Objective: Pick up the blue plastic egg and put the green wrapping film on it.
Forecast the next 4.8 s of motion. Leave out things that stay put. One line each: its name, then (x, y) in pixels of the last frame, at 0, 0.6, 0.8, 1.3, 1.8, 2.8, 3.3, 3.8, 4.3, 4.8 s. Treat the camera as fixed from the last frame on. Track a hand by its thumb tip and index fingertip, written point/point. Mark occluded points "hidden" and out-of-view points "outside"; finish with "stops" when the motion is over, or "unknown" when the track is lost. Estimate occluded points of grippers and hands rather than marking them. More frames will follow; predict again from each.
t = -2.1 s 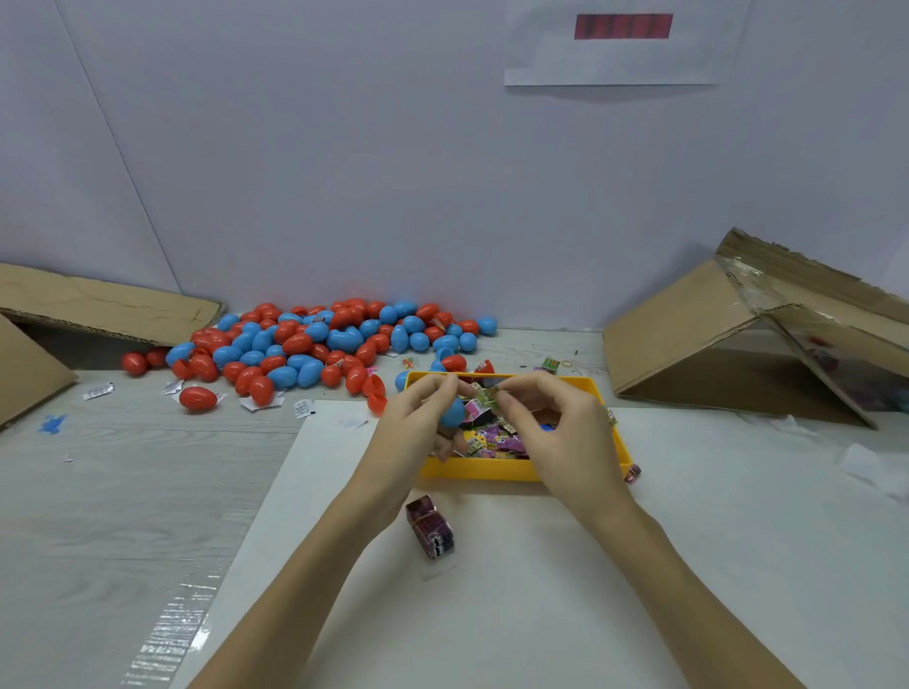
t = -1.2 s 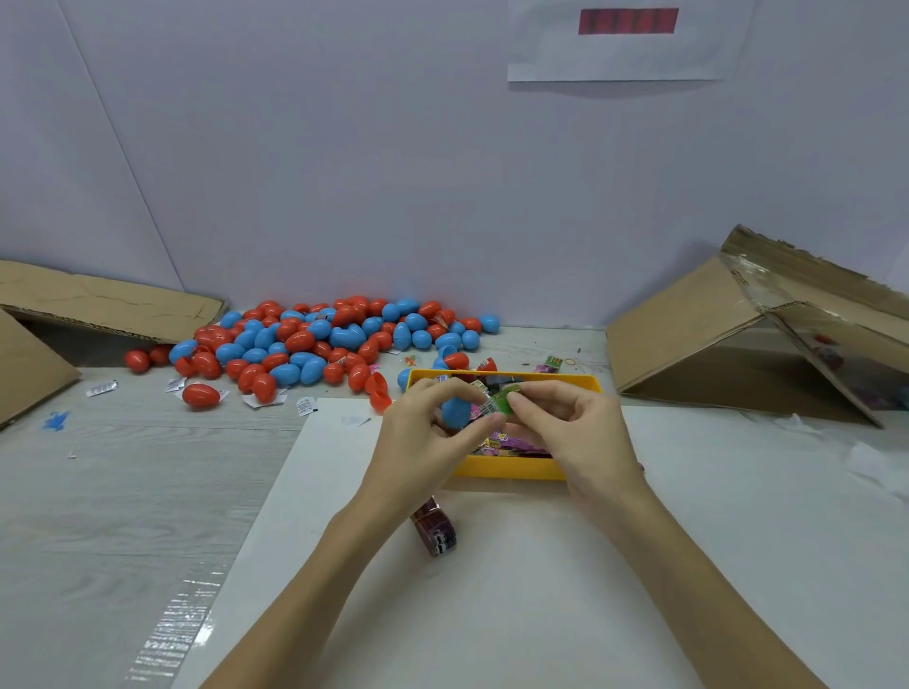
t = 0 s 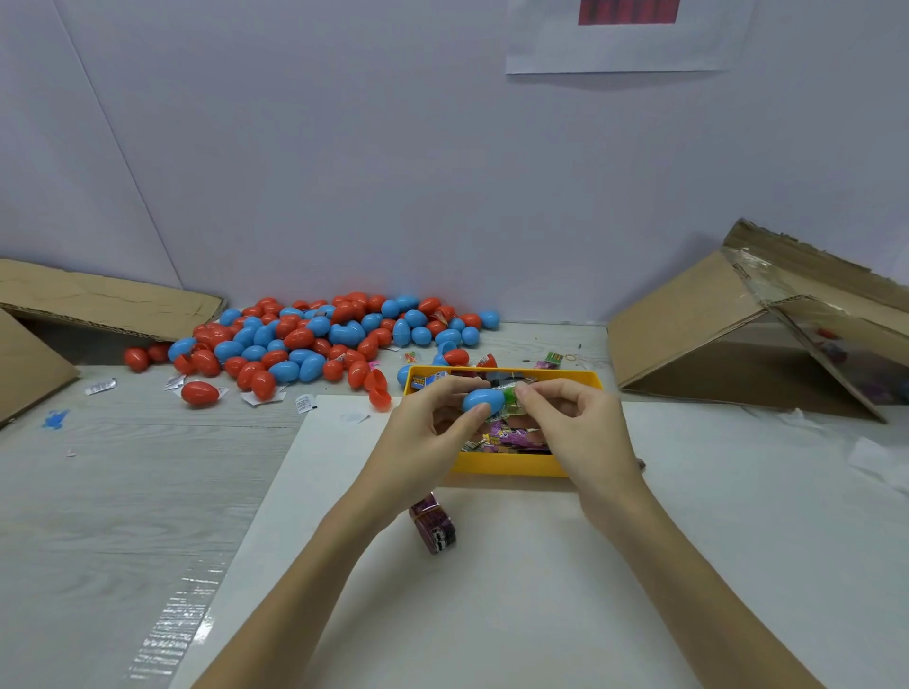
blue plastic egg: (484, 402) (483, 403) (478, 400) (481, 395) (483, 390) (479, 382) (485, 380) (489, 380) (470, 372) (479, 382)
green wrapping film: (511, 398) (507, 394) (495, 397) (496, 382) (494, 383) (499, 379) (502, 393) (504, 393) (511, 373) (506, 382)
left hand: (486, 402)/(488, 379) (484, 398)/(482, 380) (482, 392)/(476, 382) (476, 390)/(497, 387) (469, 385)/(490, 373) (495, 400)/(492, 362) (491, 400)/(483, 338) (492, 398)/(495, 353) (468, 368)/(478, 347) (480, 380)/(493, 355)
right hand: (522, 382)/(519, 385) (522, 383)/(515, 385) (502, 397)/(504, 390) (506, 395)/(507, 367) (502, 395)/(502, 367) (496, 394)/(503, 369) (503, 379)/(483, 378) (504, 379)/(483, 377) (509, 372)/(505, 359) (503, 379)/(495, 365)

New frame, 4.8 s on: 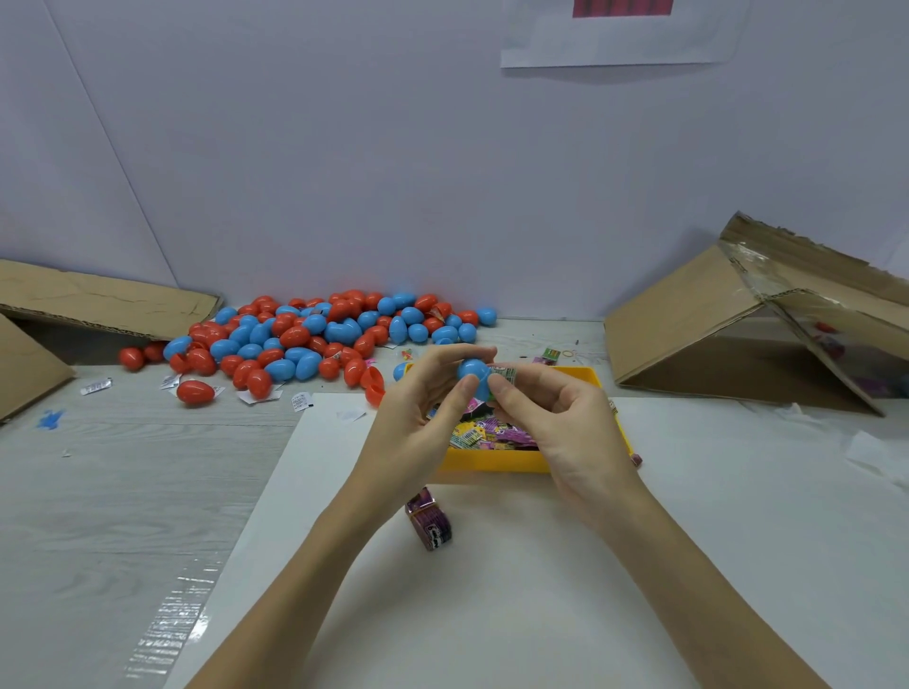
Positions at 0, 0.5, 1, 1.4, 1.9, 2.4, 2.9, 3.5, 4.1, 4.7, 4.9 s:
blue plastic egg: (474, 378) (475, 381) (476, 384) (473, 379) (474, 373) (480, 386) (485, 394) (483, 385) (490, 382) (571, 328) (795, 271)
green wrapping film: (501, 378) (491, 401) (489, 405) (487, 393) (486, 390) (482, 391) (485, 391) (483, 386) (494, 382) (571, 341) (784, 270)
left hand: (475, 376)/(488, 351) (476, 381)/(492, 357) (480, 387)/(497, 362) (470, 375)/(489, 357) (475, 376)/(481, 339) (463, 371)/(480, 352) (466, 375)/(485, 359) (481, 406)/(477, 361) (482, 408)/(479, 368) (503, 412)/(470, 356) (482, 398)/(468, 383)
right hand: (498, 375)/(490, 361) (495, 380)/(486, 368) (497, 376)/(484, 368) (491, 385)/(487, 371) (490, 372)/(466, 373) (486, 376)/(461, 375) (489, 372)/(457, 382) (477, 397)/(490, 361) (471, 393)/(495, 366) (576, 324)/(563, 321) (711, 258)/(672, 265)

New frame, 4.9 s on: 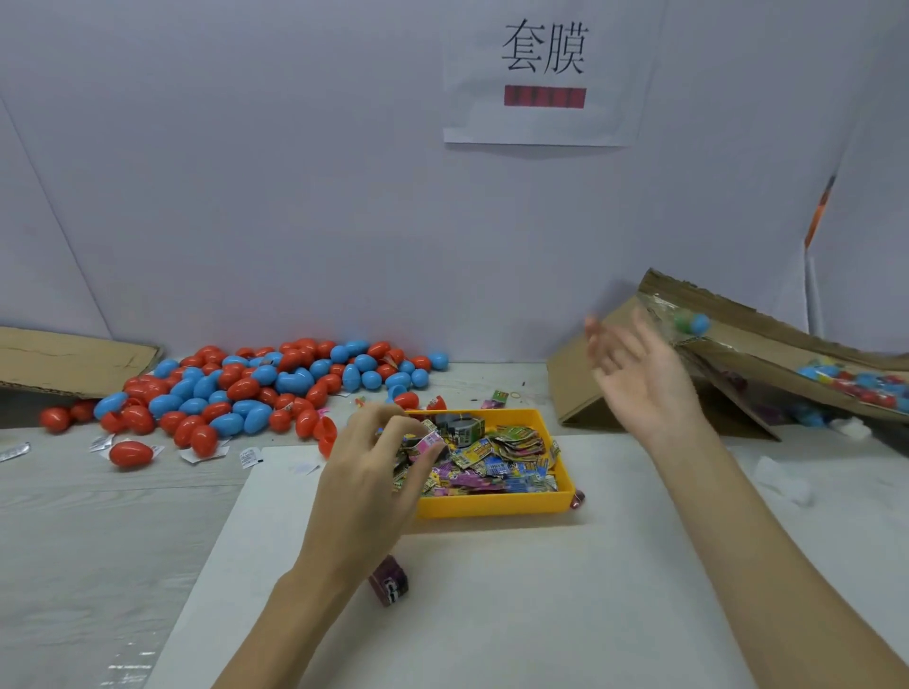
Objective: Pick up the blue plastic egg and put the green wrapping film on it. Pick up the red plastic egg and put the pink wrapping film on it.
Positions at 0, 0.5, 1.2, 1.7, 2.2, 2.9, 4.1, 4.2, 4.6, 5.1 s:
red plastic egg: hidden hidden (328, 389) (397, 424) (429, 449) (381, 433) (387, 434) (391, 435) (406, 440) (418, 450)
pink and yellow wrapping film: hidden hidden hidden hidden hidden (420, 474) (450, 449) (448, 449) (452, 455) (444, 465)
left hand: (435, 446)/(420, 432) (302, 441)/(298, 412) (336, 394)/(342, 373) (398, 441)/(398, 405) (435, 468)/(428, 431) (360, 408)/(395, 423) (394, 429)/(412, 412) (384, 429)/(414, 418) (413, 454)/(403, 426) (419, 455)/(425, 429)
right hand: (628, 312)/(598, 317) (507, 420)/(490, 424) (502, 426)/(484, 430) (493, 428)/(476, 432) (433, 446)/(432, 436) (429, 470)/(426, 490) (466, 440)/(445, 431) (458, 447)/(440, 430) (451, 443)/(452, 441) (453, 445)/(440, 455)

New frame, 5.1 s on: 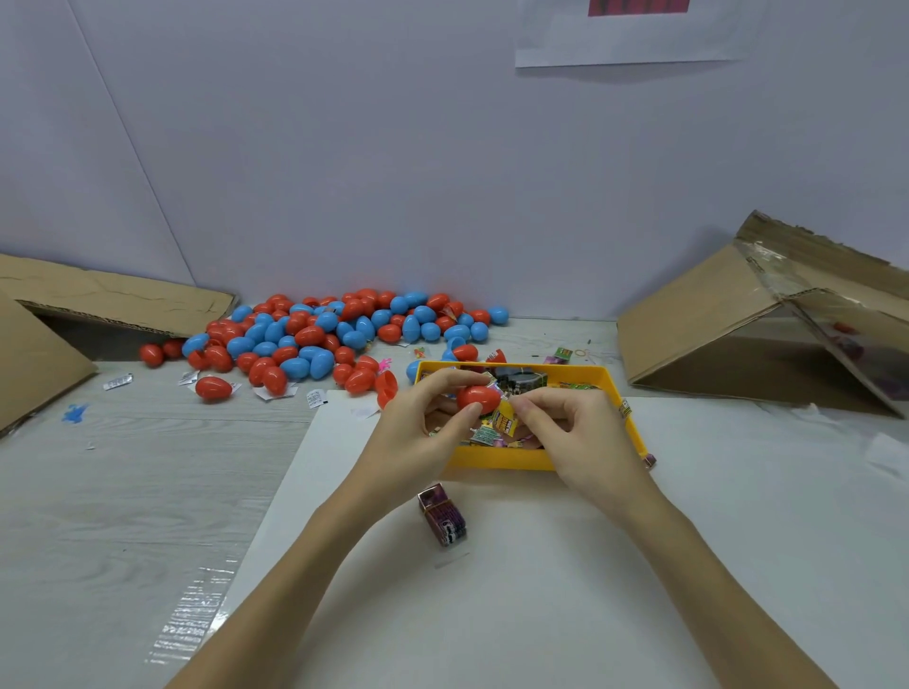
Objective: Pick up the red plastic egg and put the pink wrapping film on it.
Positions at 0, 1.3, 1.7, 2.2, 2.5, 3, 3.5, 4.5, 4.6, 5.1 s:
red plastic egg: (479, 399) (479, 398) (483, 396) (483, 389) (485, 381) (486, 381) (488, 383) (484, 405) (484, 402) (480, 398)
pink and yellow wrapping film: (506, 416) (500, 394) (503, 397) (504, 392) (501, 397) (496, 396) (495, 400) hidden hidden hidden
left hand: (480, 404)/(487, 379) (488, 411)/(486, 382) (490, 411)/(491, 371) (488, 406)/(491, 354) (492, 396)/(488, 348) (485, 390)/(489, 355) (487, 390)/(499, 360) (488, 417)/(491, 373) (489, 416)/(489, 371) (491, 412)/(491, 360)
right hand: (515, 397)/(502, 405) (507, 393)/(509, 383) (500, 392)/(506, 386) (498, 395)/(496, 386) (507, 384)/(486, 380) (500, 381)/(471, 382) (497, 383)/(464, 388) (486, 390)/(461, 401) (487, 386)/(463, 402) (487, 385)/(466, 391)

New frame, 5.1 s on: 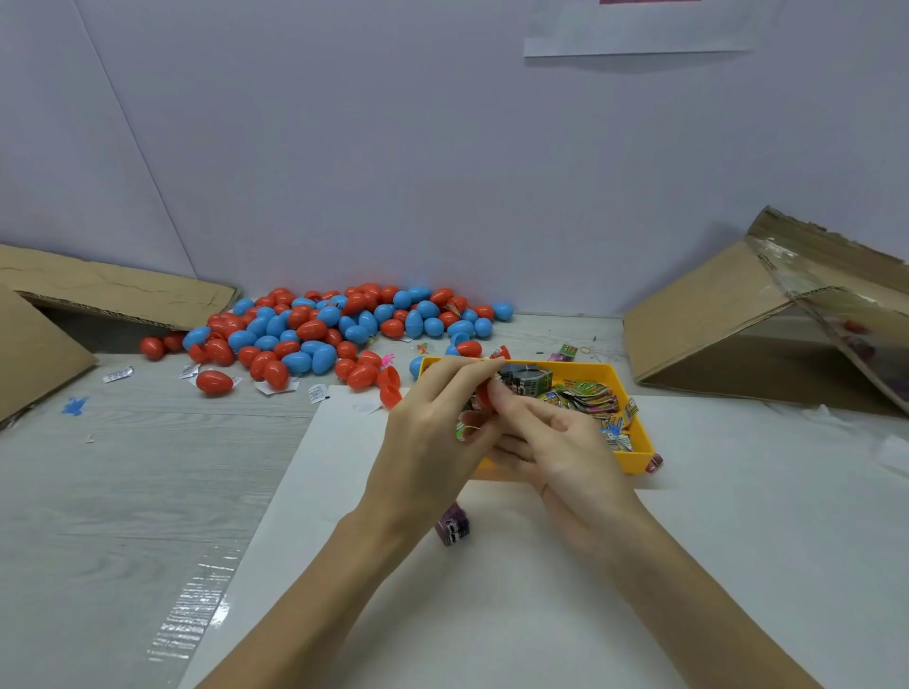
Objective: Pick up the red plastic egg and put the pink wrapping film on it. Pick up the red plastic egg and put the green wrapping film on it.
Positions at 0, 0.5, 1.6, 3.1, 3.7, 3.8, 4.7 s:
red plastic egg: (486, 395) (505, 381) (497, 392) hidden hidden hidden hidden
red plastic egg: (362, 376) (362, 376) (362, 376) (370, 368) (478, 382) stops
left hand: (496, 409)/(498, 356) (509, 411)/(500, 357) (473, 382)/(490, 358) (382, 374)/(379, 348) (489, 410)/(480, 353) (489, 407)/(476, 359) (488, 400)/(483, 350)
right hand: (493, 382)/(471, 388) (501, 390)/(503, 341) (493, 410)/(496, 382) (554, 372)/(534, 366) (482, 389)/(482, 382) (483, 384)/(481, 387) (492, 384)/(489, 362)

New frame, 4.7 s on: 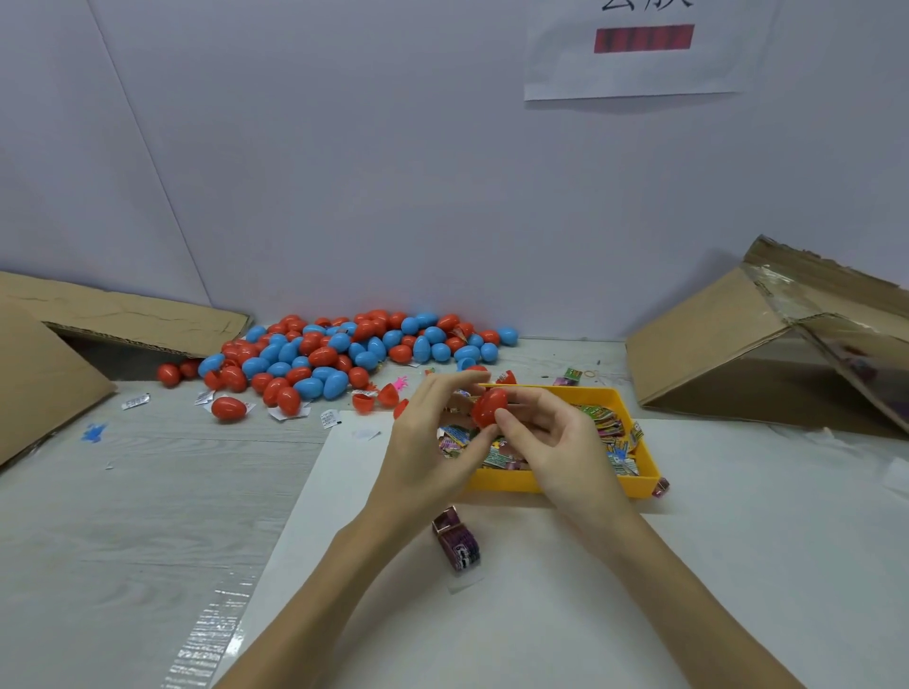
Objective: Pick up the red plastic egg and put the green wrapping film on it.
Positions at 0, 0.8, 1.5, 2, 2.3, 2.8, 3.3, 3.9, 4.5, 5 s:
red plastic egg: (489, 408) (451, 406) (460, 415) (459, 416) (466, 403) (483, 414) (483, 419) (485, 409) (487, 404) (493, 399)
green wrapping film: hidden (478, 450) (502, 431) (489, 419) (520, 415) (511, 418) (508, 423) (505, 396) (508, 400) (506, 415)
left hand: (496, 426)/(490, 378) (463, 423)/(475, 411) (484, 433)/(488, 419) (487, 422)/(482, 417) (473, 411)/(479, 389) (488, 419)/(483, 392) (489, 424)/(486, 399) (488, 425)/(471, 374) (496, 426)/(488, 380) (495, 412)/(504, 368)
right hand: (500, 411)/(496, 389) (490, 445)/(493, 460) (515, 425)/(503, 416) (498, 423)/(494, 412) (531, 398)/(523, 415) (521, 402)/(511, 423) (520, 407)/(517, 446) (504, 406)/(511, 391) (501, 405)/(497, 402) (506, 397)/(480, 402)

